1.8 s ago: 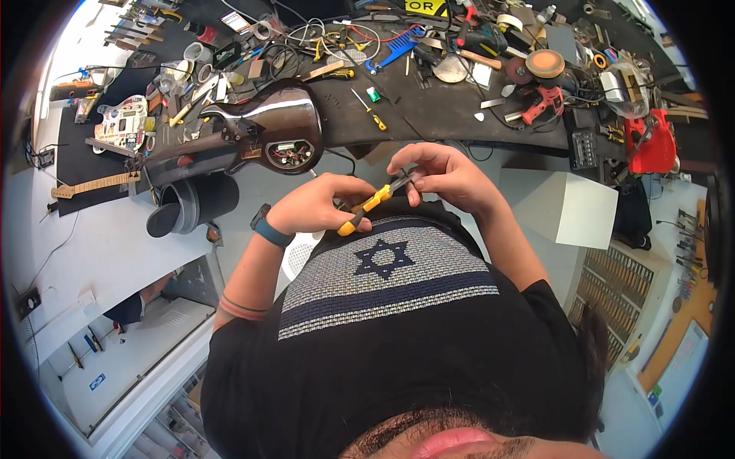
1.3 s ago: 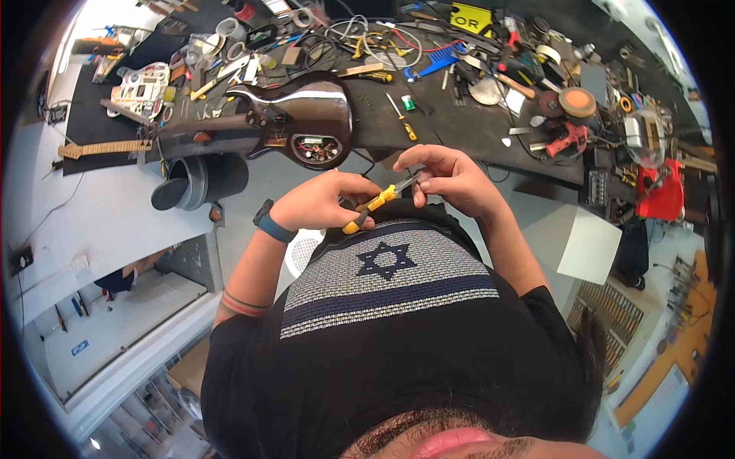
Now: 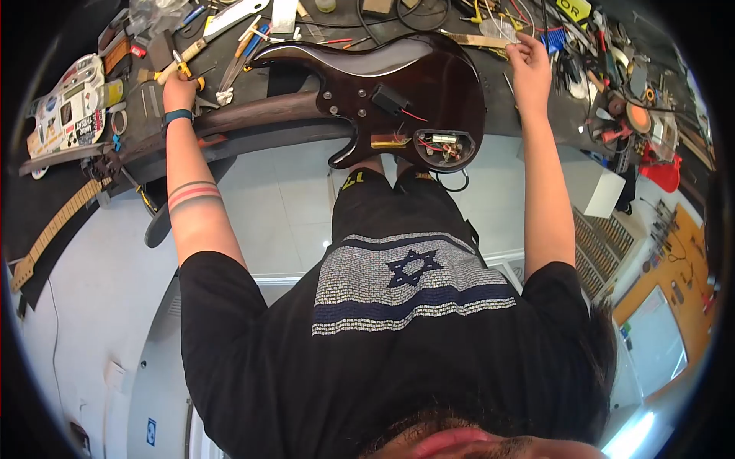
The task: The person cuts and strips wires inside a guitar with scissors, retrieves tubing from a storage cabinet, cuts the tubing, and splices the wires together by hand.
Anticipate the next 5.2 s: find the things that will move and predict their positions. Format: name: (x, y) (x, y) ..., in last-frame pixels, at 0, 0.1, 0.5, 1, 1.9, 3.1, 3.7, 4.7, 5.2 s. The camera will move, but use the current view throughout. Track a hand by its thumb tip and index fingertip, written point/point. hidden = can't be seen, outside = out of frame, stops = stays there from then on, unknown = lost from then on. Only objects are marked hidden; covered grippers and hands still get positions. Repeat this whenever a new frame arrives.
thin black heat-shrink tubing: hidden hidden hidden (429, 136) (417, 124) (419, 125) (414, 121) (412, 120) hidden
left hand: (195, 79)/(184, 84) (196, 80)/(187, 85) (378, 105)/(384, 86) (417, 123)/(422, 116) (410, 115)/(413, 114) (404, 118)/(410, 112) (406, 116)/(410, 112) (402, 114)/(406, 109) (411, 123)/(416, 117)
right hand: (509, 47)/(511, 40) (510, 64)/(511, 60) (477, 113)/(473, 110) (444, 131)/(454, 121) (426, 129)/(432, 121) (413, 127)/(427, 117) (412, 125)/(430, 106) (408, 122)/(428, 105) (419, 130)/(422, 132)

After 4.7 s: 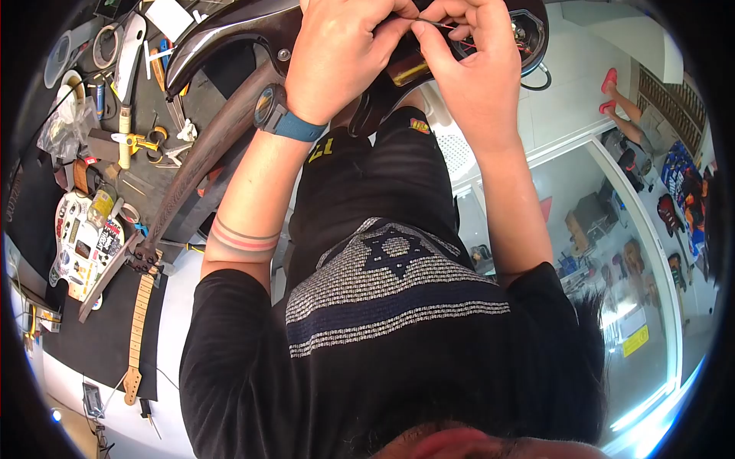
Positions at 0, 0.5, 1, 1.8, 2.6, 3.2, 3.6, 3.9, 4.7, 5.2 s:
red battery lead wire: (413, 20) (438, 24) (439, 34) (436, 32) (460, 60) (466, 64) (469, 66) (470, 65) stops
left hand: (409, 18)/(410, 8) (434, 28)/(436, 13) (424, 33)/(431, 25) (423, 37)/(418, 34) (449, 61)/(451, 54) (455, 67)/(457, 62) (466, 69)/(465, 67) (461, 66)/(457, 65) (464, 65)/(460, 61) (469, 65)/(467, 59)
right hand: (428, 27)/outside (455, 34)/(461, 34) (458, 42)/(466, 45) (446, 56)/(456, 51) (470, 64)/(467, 64) (473, 64)/(466, 67) (475, 63)/(467, 70) (478, 64)/(473, 67) (480, 71)/(485, 67) (482, 66)/(485, 64)

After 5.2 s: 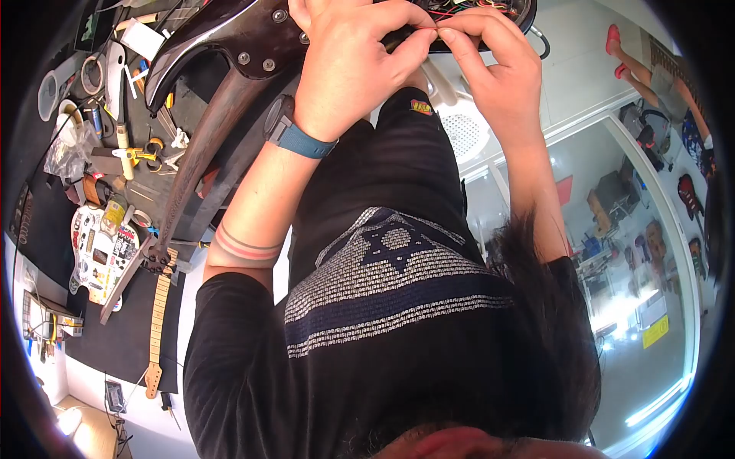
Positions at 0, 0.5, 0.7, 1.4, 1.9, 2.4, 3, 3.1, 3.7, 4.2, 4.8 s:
right hand: (450, 33)/(453, 30) (453, 35)/(454, 49) (463, 26)/(467, 26) (453, 40)/(456, 28) (454, 35)/(459, 52) (452, 36)/(456, 24) (458, 28)/(461, 35) (456, 30)/(460, 23) (446, 29)/(447, 38) (454, 32)/(457, 22) (456, 23)/(462, 14)

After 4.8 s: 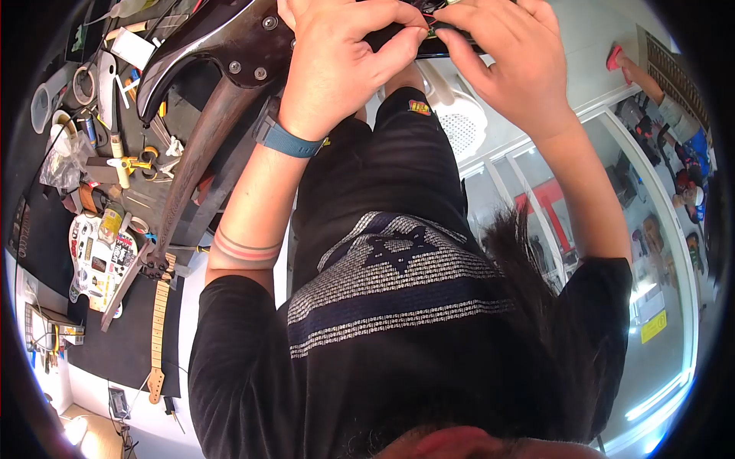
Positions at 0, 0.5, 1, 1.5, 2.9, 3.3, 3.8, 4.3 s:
red battery lead wire: (431, 25) (427, 31) (424, 28) (430, 22) (423, 26) (422, 23) (416, 19) (402, 16)
left hand: (409, 32)/(410, 24) (408, 32)/(410, 24) (404, 31)/(406, 25) (408, 31)/(408, 22) (408, 30)/(407, 22) (408, 31)/(408, 18) (396, 22)/(402, 7) (384, 16)/(388, 4)
right hand: (450, 30)/(456, 20) (439, 29)/(440, 47) (441, 31)/(443, 23) (449, 28)/(452, 22) (440, 33)/(448, 26) (436, 26)/(447, 24) (431, 24)/(446, 22) (404, 34)/(422, 6)

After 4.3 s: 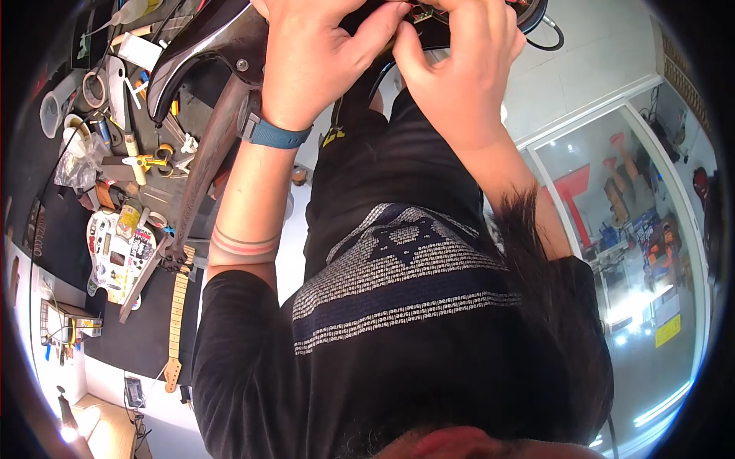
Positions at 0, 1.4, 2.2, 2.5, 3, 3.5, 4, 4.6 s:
left hand: (389, 6)/outside (387, 3)/outside (394, 14)/(418, 8) (403, 14)/(426, 10) (401, 13)/(423, 11) (401, 17)/(421, 13) (412, 22)/(425, 16) (421, 25)/(438, 19)
right hand: (411, 24)/outside (426, 24)/(440, 14) (437, 31)/(449, 19) (437, 33)/(449, 21) (438, 32)/(449, 21) (441, 42)/(458, 26) (439, 40)/(464, 18) (445, 41)/(468, 24)

